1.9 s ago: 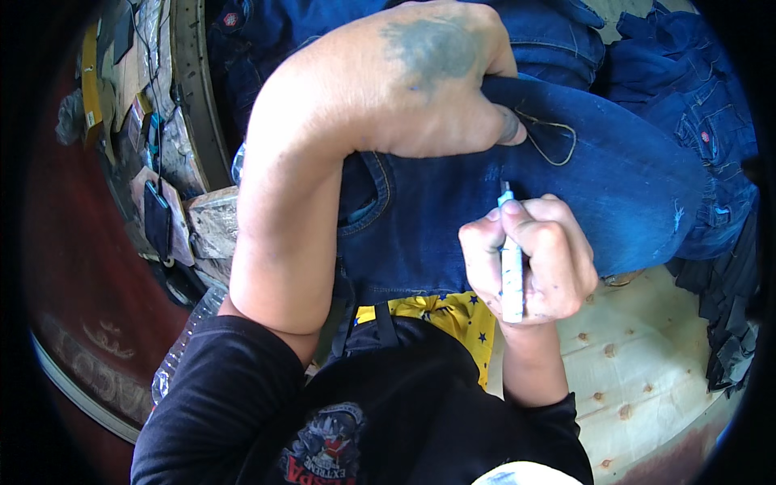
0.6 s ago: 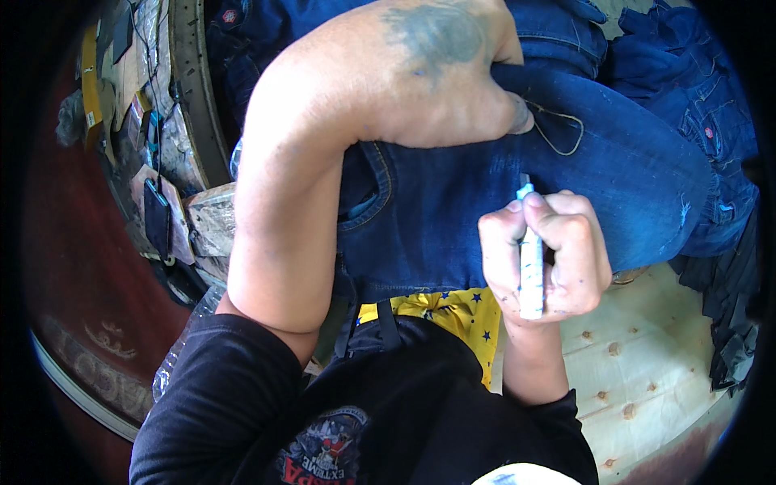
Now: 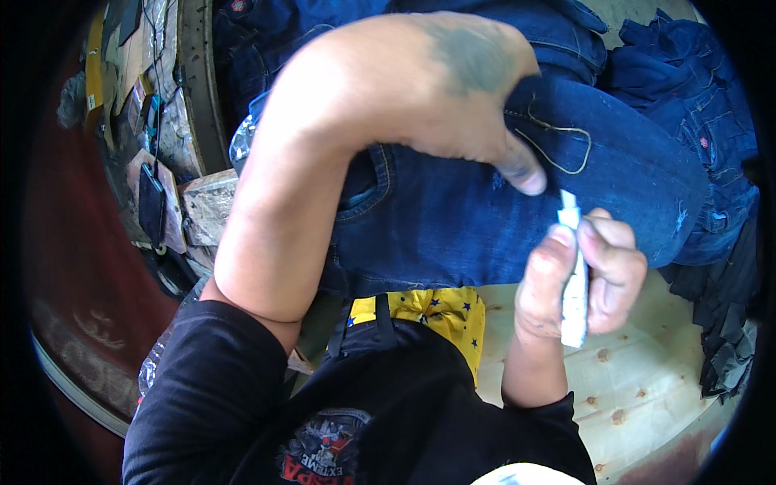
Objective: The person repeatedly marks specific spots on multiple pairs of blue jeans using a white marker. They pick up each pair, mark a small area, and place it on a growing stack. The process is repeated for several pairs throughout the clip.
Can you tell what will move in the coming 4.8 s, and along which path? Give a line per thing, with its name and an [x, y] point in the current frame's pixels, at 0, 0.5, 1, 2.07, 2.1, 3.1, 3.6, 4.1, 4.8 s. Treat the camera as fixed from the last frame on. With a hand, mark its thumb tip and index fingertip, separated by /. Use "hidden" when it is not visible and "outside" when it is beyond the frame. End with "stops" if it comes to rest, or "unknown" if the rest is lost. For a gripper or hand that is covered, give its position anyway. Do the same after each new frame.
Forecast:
white marker-like cutter: [574, 273] [531, 249] [532, 237] [543, 237] [540, 239] [560, 250] [550, 250] [549, 229] [553, 245]
dark blue distressed jeans: [497, 200] [502, 173] [493, 173] [507, 172] stops
left hand: [559, 150]/[529, 102] [537, 105]/[507, 77] [556, 99]/[514, 64] [557, 104]/[502, 69] [556, 104]/[499, 67] [556, 97]/[492, 49] [568, 93]/[497, 42] [534, 82]/[458, 52] [557, 90]/[476, 40]
right hand: [557, 226]/[580, 232] [522, 193]/[529, 199] [526, 190]/[531, 193] [537, 194]/[545, 195] [536, 194]/[544, 195] [548, 198]/[560, 197] [541, 193]/[547, 199] [543, 177]/[549, 182] [549, 188]/[554, 197]

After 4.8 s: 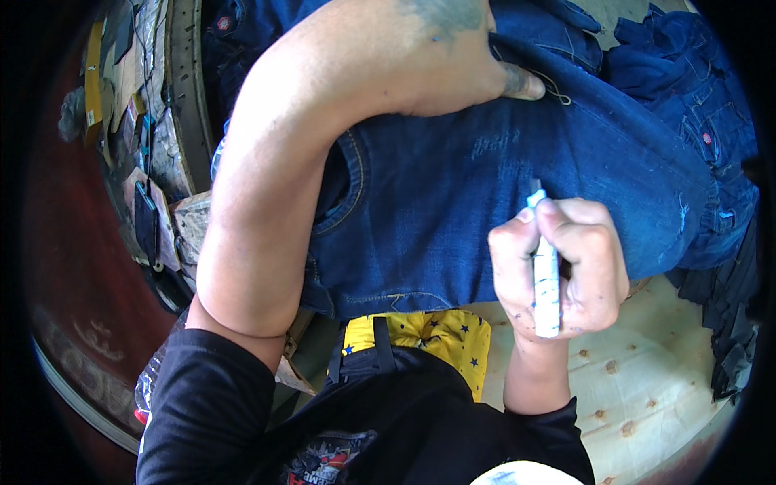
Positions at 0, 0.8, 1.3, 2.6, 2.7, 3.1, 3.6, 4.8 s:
white marker-like cutter: [546, 264] [545, 256] [551, 254] [431, 429] [463, 477] [617, 411] [546, 445] [657, 416]
dark blue distressed jeans: [490, 184] [490, 186] [491, 188] [541, 191] [564, 202] [554, 208] [551, 218] [540, 212]
left hand: [543, 91]/[452, 45] [549, 90]/[455, 56] [544, 94]/[444, 81] [370, 225]/[433, 212] [472, 277]/[491, 262] [499, 307]/[514, 285] [456, 370]/[497, 294] [431, 361]/[482, 275]
right hand: [539, 202]/[544, 211] [536, 199]/[543, 202] [541, 204]/[551, 205] [386, 451]/[369, 394] outside/[410, 443] [603, 411]/[625, 383] [531, 445]/[552, 432] [652, 424]/[677, 385]

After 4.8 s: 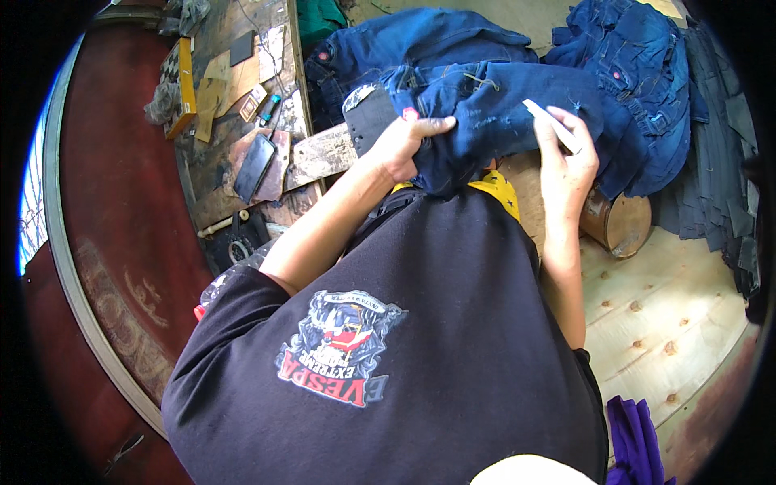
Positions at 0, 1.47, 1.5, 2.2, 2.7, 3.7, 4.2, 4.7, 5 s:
white marker-like cutter: [553, 125] [525, 121] [539, 114] [712, 139] hidden hidden hidden [585, 120] [507, 114]
dark blue distressed jeans: [485, 112] [479, 107] [479, 106] [649, 112] outside [428, 33] stops
blue elastic-waist jeans: [633, 92] [633, 92] [633, 92] [633, 92] [633, 92] [633, 92] [618, 39] [588, 59] [547, 96]
left hand: [455, 121]/[463, 110] [433, 138]/[438, 114] [429, 137]/[434, 113] [635, 113]/[627, 78] outside [379, 89]/[370, 91] [612, 73]/[608, 91] [562, 62]/[556, 50] [462, 66]/[464, 60]
right hand: [542, 118]/[548, 111] [521, 116]/[519, 107] [531, 110]/[529, 98] [711, 128]/[710, 130] unknown

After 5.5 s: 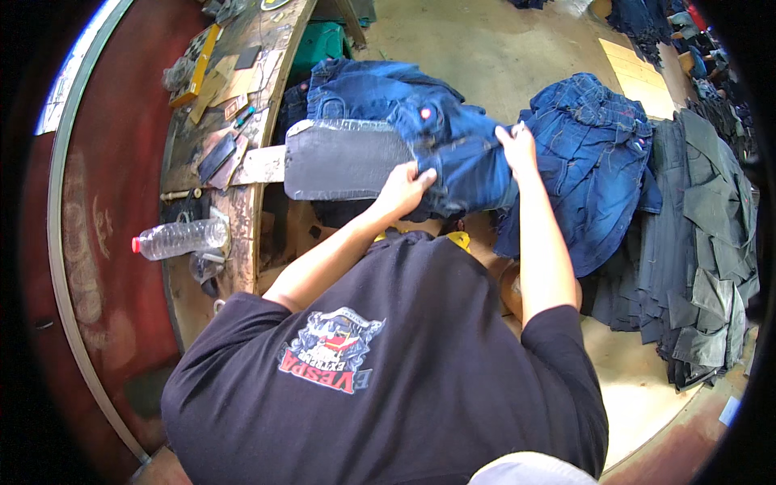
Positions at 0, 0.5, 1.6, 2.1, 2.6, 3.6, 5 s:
white marker-like cutter: [518, 129] [469, 140] [430, 164] [400, 191] [399, 152] [398, 155] [396, 163]
blue elastic-waist jeans: [463, 158] [388, 160] [403, 162] [391, 164] [386, 153] stops
left hand: [437, 172]/[436, 173] [298, 152]/[325, 150] [408, 151]/[389, 132] [402, 143]/[404, 126] [403, 113]/[405, 105] [400, 107]/[400, 101] [399, 105]/[399, 98]
right hand: [495, 128]/[508, 136] [465, 139]/[470, 131] [418, 160]/[419, 153] [397, 183]/[397, 172] [398, 142]/[396, 140] [396, 146]/[394, 140] [396, 152]/[395, 147]

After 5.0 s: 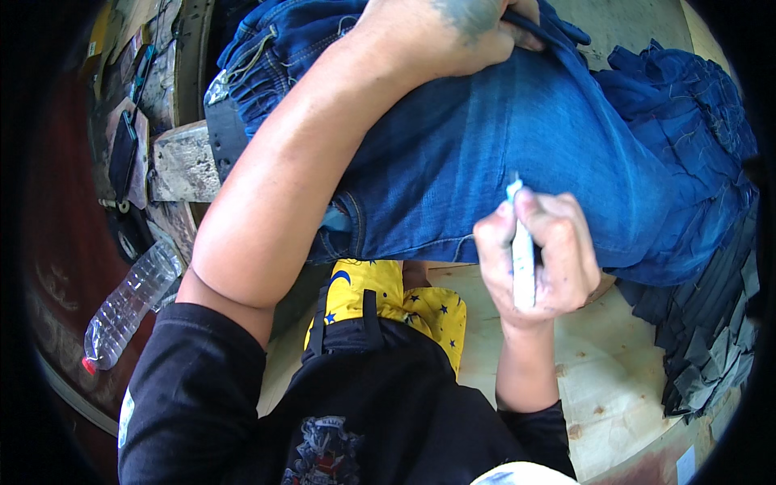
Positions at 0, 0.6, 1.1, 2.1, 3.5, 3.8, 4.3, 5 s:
white marker-like cutter: [521, 246] [526, 221] [521, 224] [562, 239] [586, 210] [588, 232] [589, 247] [585, 245]
blue elastic-waist jeans: [473, 152] [471, 151] [471, 154] [484, 147] [503, 142] [495, 157] [495, 168] [498, 178]
left hand: [531, 45]/[527, 23] [527, 42]/[521, 20] [526, 42]/[521, 20] [519, 56]/[526, 38] [489, 230]/[485, 227] [490, 235]/[487, 239] [466, 224]/[469, 229] [463, 222]/[472, 231]
right hand: [516, 195]/[526, 196] [521, 175]/[525, 176] [516, 179]/[520, 181] [542, 206]/[549, 203] [546, 193]/[551, 228] [552, 221]/[552, 244] [552, 238]/[555, 256] [546, 237]/[548, 252]

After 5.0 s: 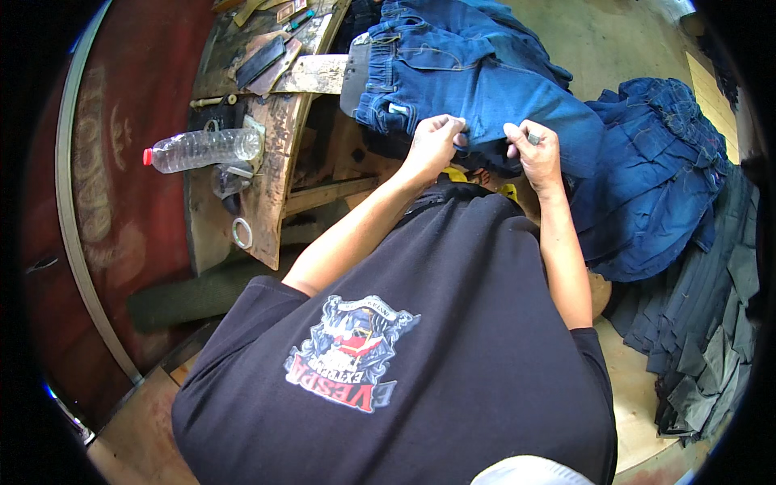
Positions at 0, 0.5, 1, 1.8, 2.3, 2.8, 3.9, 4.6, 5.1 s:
white marker-like cutter: [532, 138] [533, 137] [530, 139] [537, 139] [536, 140] [537, 143] [640, 178] [595, 167] [543, 159]
blue elastic-waist jeans: [479, 97] [479, 100] [482, 99] [481, 97] [482, 99] [477, 100] [536, 140] [473, 109] [487, 116]
left hand: [463, 122]/[469, 133] [468, 137]/[468, 140] [458, 123]/[460, 131] [486, 135]/[479, 150] [469, 135]/[473, 148] [463, 132]/[465, 139] [474, 74]/[469, 91] [337, 58]/[326, 52] [543, 113]/[542, 88]
right hand: [506, 127]/[512, 147] [506, 128]/[513, 146] [504, 129]/[510, 147] [507, 132]/[513, 148] [509, 136]/[513, 151] [509, 139]/[515, 155] [638, 173]/[641, 165] [500, 32]/[507, 33] [540, 148]/[546, 144]

